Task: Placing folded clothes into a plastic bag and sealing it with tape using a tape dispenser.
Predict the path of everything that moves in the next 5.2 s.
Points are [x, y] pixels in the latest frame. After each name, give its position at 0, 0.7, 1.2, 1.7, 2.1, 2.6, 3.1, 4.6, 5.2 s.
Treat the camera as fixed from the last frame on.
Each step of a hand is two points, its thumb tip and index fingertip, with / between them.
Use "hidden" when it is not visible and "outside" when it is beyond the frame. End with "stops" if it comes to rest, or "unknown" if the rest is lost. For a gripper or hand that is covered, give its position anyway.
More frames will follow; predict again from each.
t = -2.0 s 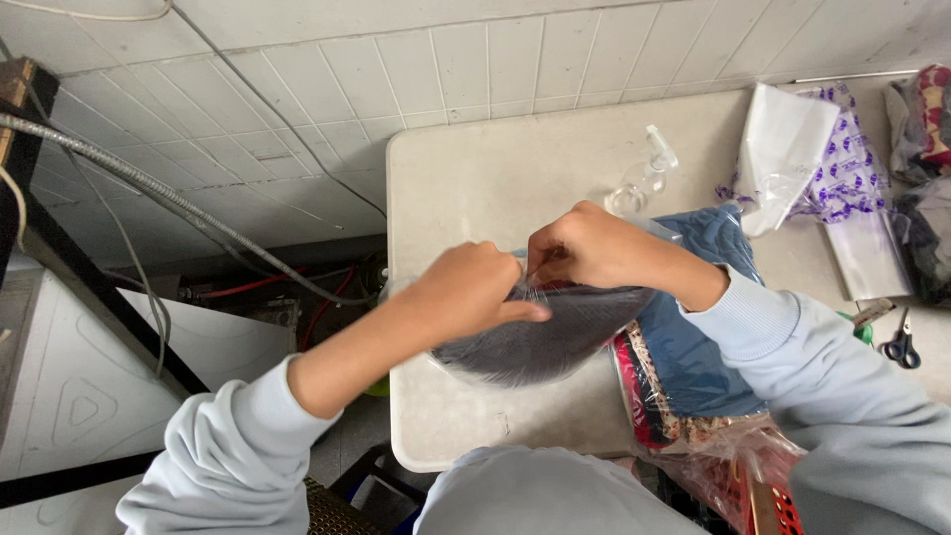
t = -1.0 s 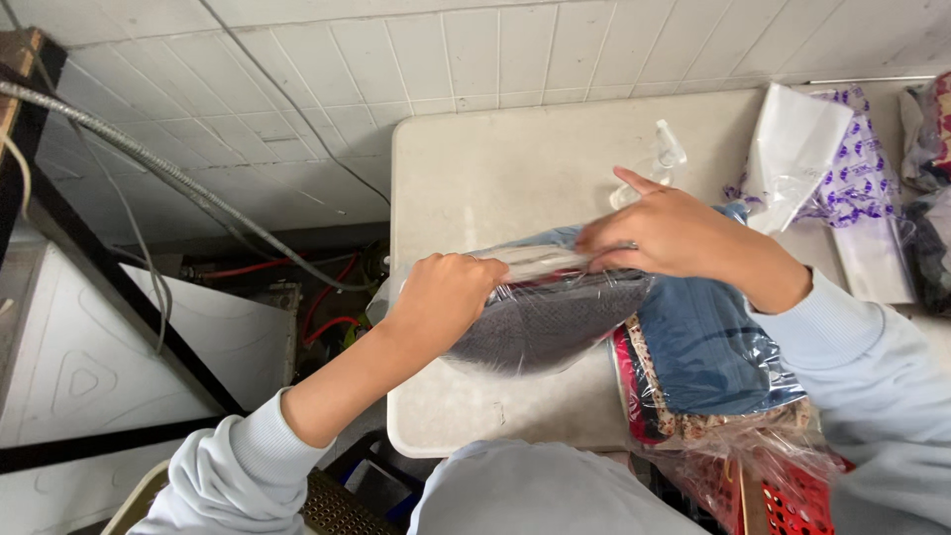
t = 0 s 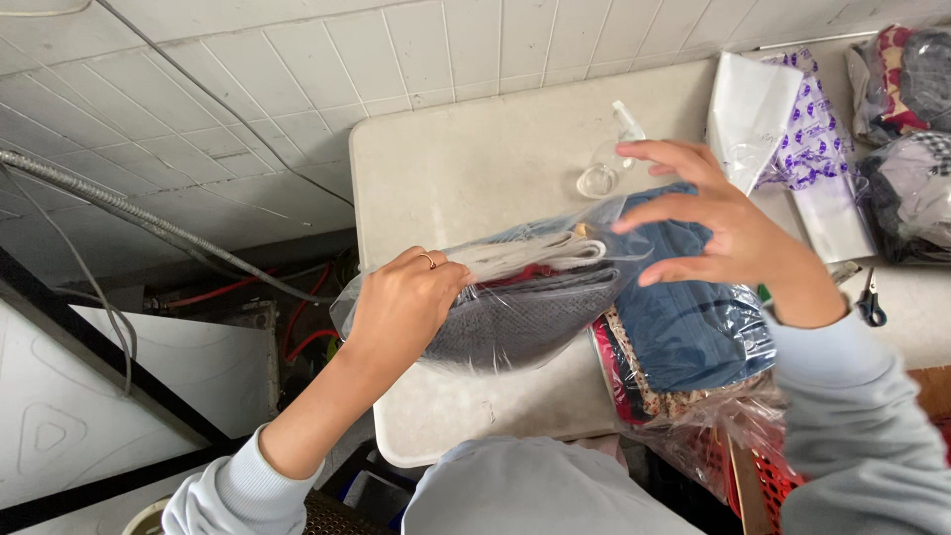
clear plastic bag of folded grey, red, white and light blue clothes: [508, 297] [504, 302] [507, 292] [496, 296] [493, 299] [503, 279] [499, 280] [506, 291] [499, 323]
left hand: [466, 280]/[442, 307] [467, 290]/[461, 298] [468, 281]/[474, 282] [452, 283]/[463, 283] [449, 298]/[468, 291] [449, 279]/[466, 265] [451, 266]/[459, 263] [457, 297]/[472, 284] [466, 318]/[475, 310]
right hand: [639, 290]/[621, 248] [623, 260]/[676, 262] [626, 261]/[647, 206] [602, 260]/[587, 248] [615, 262]/[621, 283] [833, 369]/[852, 376] [787, 351]/[820, 355] [649, 308]/[671, 318] [514, 304]/[539, 326]

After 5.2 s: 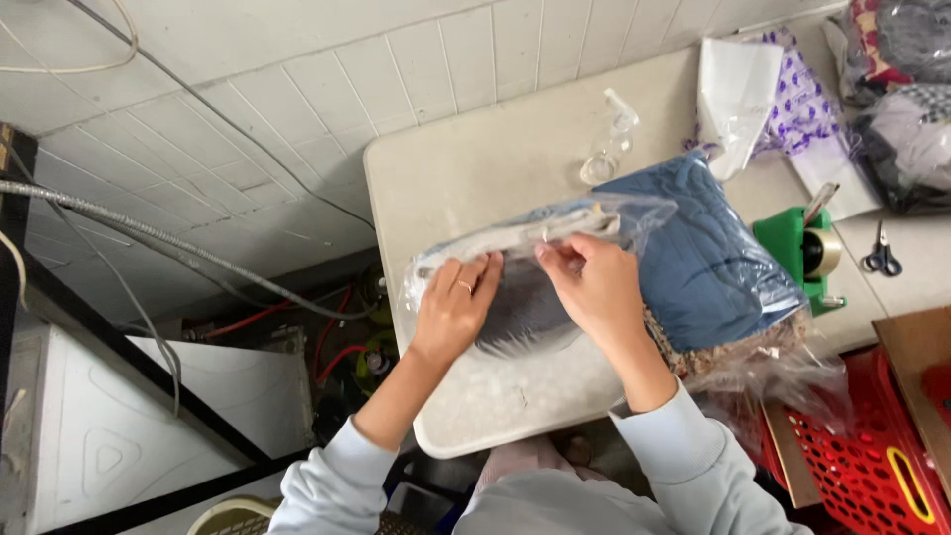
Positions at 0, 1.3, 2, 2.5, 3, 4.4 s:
clear plastic bag of folded grey, red, white and light blue clothes: [520, 278] [516, 261] [533, 246] [536, 246] [532, 253] [533, 260]
left hand: [490, 276]/[497, 268] [473, 318]/[390, 235] [503, 322]/[453, 278] [495, 324]/[455, 283] [448, 319]/[461, 309] [440, 321]/[443, 317]
right hand: [532, 260]/[556, 279] [565, 289]/[623, 215] [509, 323]/[503, 303] [496, 323]/[480, 299] [496, 324]/[500, 319] [847, 338]/[843, 345]

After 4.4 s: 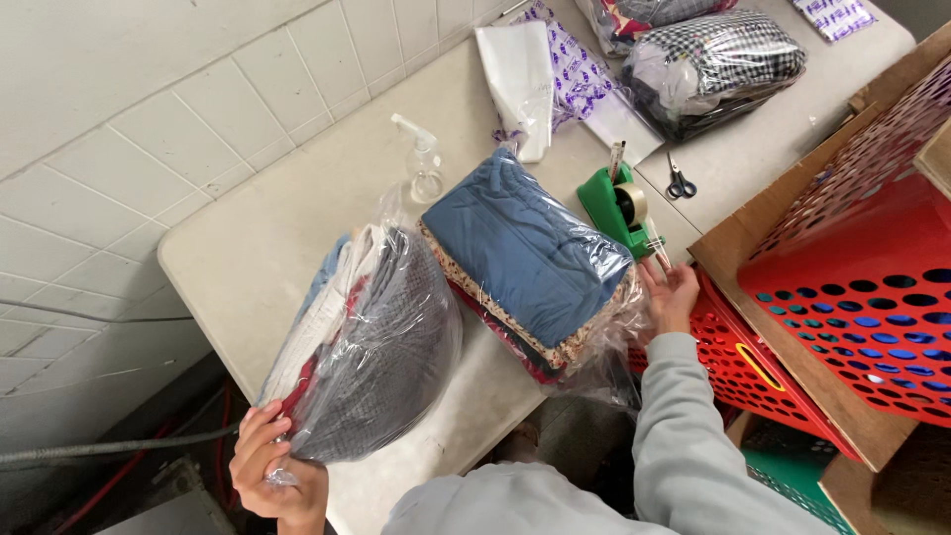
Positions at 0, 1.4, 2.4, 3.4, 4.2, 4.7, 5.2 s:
clear plastic bag of folded grey, red, white and light blue clothes: [364, 339] [405, 346] [375, 353] [384, 350] [384, 356] [396, 338] [394, 336]
left hand: [275, 464]/[281, 454] [398, 460]/[399, 445] outside/[341, 528] [403, 225]/[414, 221] [391, 207]/[383, 199] [396, 206]/[374, 212] [393, 208]/[372, 213]
right hand: [674, 269]/[674, 274] [387, 409]/[425, 432] [457, 374]/[466, 331] [422, 228]/[422, 225] [634, 224]/[640, 223] [651, 233]/[656, 233] [658, 247]/[670, 266]

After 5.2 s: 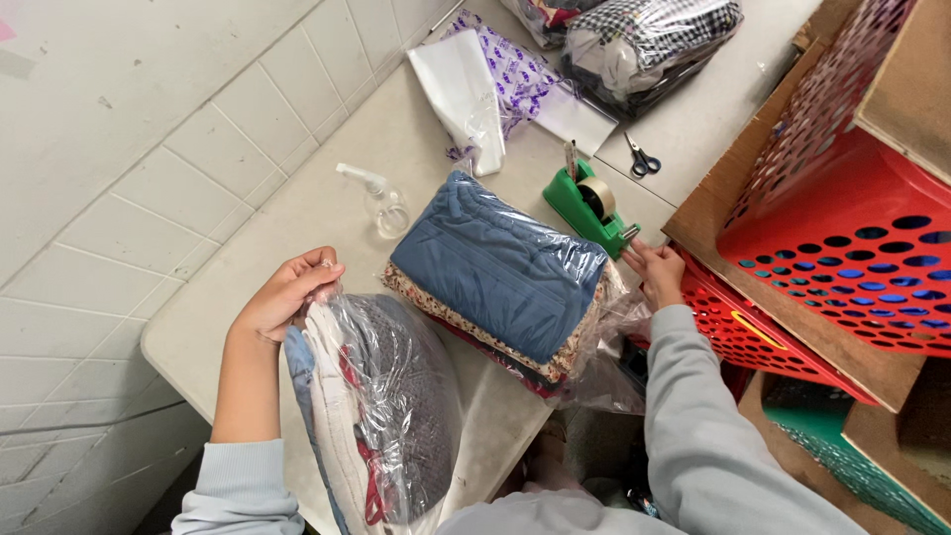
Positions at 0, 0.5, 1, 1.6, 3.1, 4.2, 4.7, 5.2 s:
clear plastic bag of folded grey, red, white and light blue clothes: [376, 409] [382, 410] [363, 440] [378, 426] [369, 432] [358, 428] [356, 425] [362, 418]
left hand: [348, 278]/[327, 288] [362, 276]/[350, 278] [358, 279]/[345, 285] [356, 289]/[339, 294] outside outside outside outside
right hand: [633, 239]/[650, 256] [630, 241]/[640, 244] [305, 386]/[330, 381] [371, 342]/[401, 334] outside outside/[430, 520] [432, 534]/[427, 525] [436, 522]/[435, 520]

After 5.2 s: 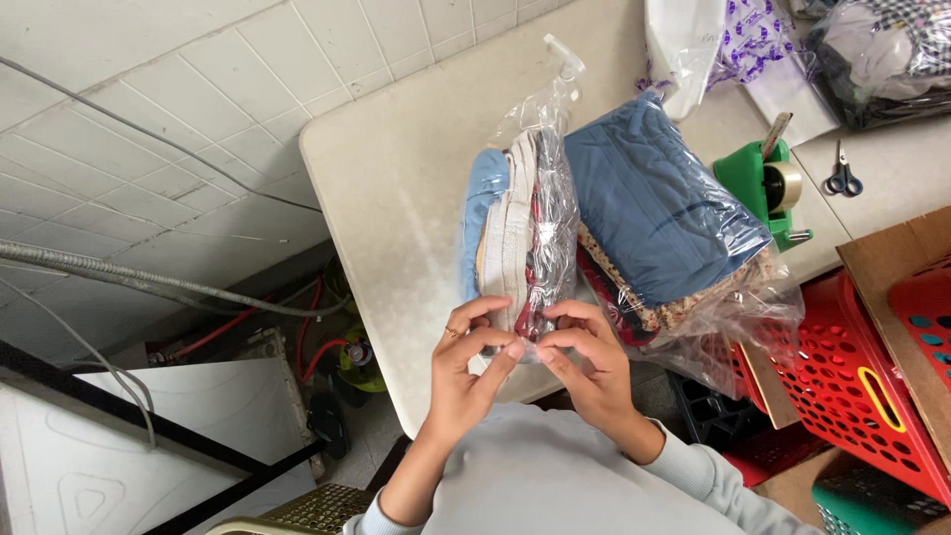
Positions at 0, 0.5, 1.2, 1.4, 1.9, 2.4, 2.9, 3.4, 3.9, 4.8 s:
clear plastic bag of folded grey, red, white and light blue clothes: [520, 238] [521, 245] [518, 247] [520, 247] [524, 245] [520, 242] [519, 247] [521, 245] [504, 253] [497, 260]
left hand: [523, 351]/[521, 352] [535, 369]/[526, 358] [538, 362]/[533, 356] [536, 361]/[533, 355] [519, 365]/[519, 361] [508, 358]/[509, 356] [507, 361]/[509, 359] [526, 353]/[523, 355] [513, 358]/[513, 360] [489, 332]/[484, 356]
right hand: [540, 356]/[538, 355] [543, 364]/[540, 361] [549, 357]/[544, 356] [553, 357]/[543, 358] [773, 236]/[810, 237] [821, 274]/[821, 270] [786, 261]/[800, 282] [645, 322]/[661, 339] [514, 353]/[543, 363] [499, 303]/[504, 268]

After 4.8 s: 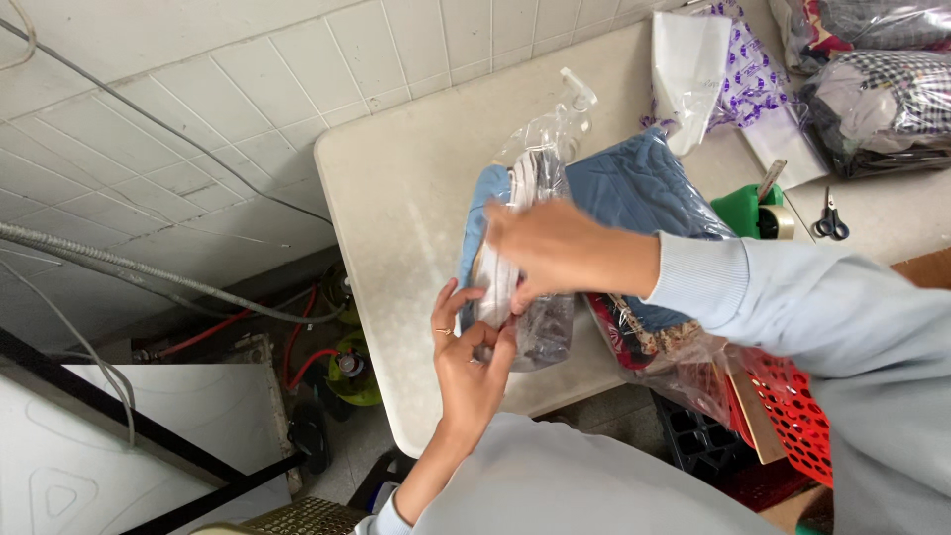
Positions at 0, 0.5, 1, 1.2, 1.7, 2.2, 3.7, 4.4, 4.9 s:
clear plastic bag of folded grey, red, white and light blue clothes: [520, 265] [510, 259] [528, 262] [510, 248] [503, 275] [504, 290] [506, 296] [506, 298] [509, 287]
left hand: [509, 333]/[502, 356] [487, 340]/[491, 365] [463, 162]/[487, 157] [470, 158]/[490, 157] [480, 361]/[417, 305] [540, 426]/[526, 403] [535, 412]/[539, 411] [542, 428]/[521, 395] [542, 400]/[534, 395]
right hand: [518, 307]/[525, 273] [568, 243]/[577, 221] [517, 411]/[578, 320] [544, 349]/[565, 293] [592, 235]/[574, 224] [570, 425]/[559, 366] [547, 418]/[548, 392] [550, 402]/[541, 407] [555, 388]/[554, 390]

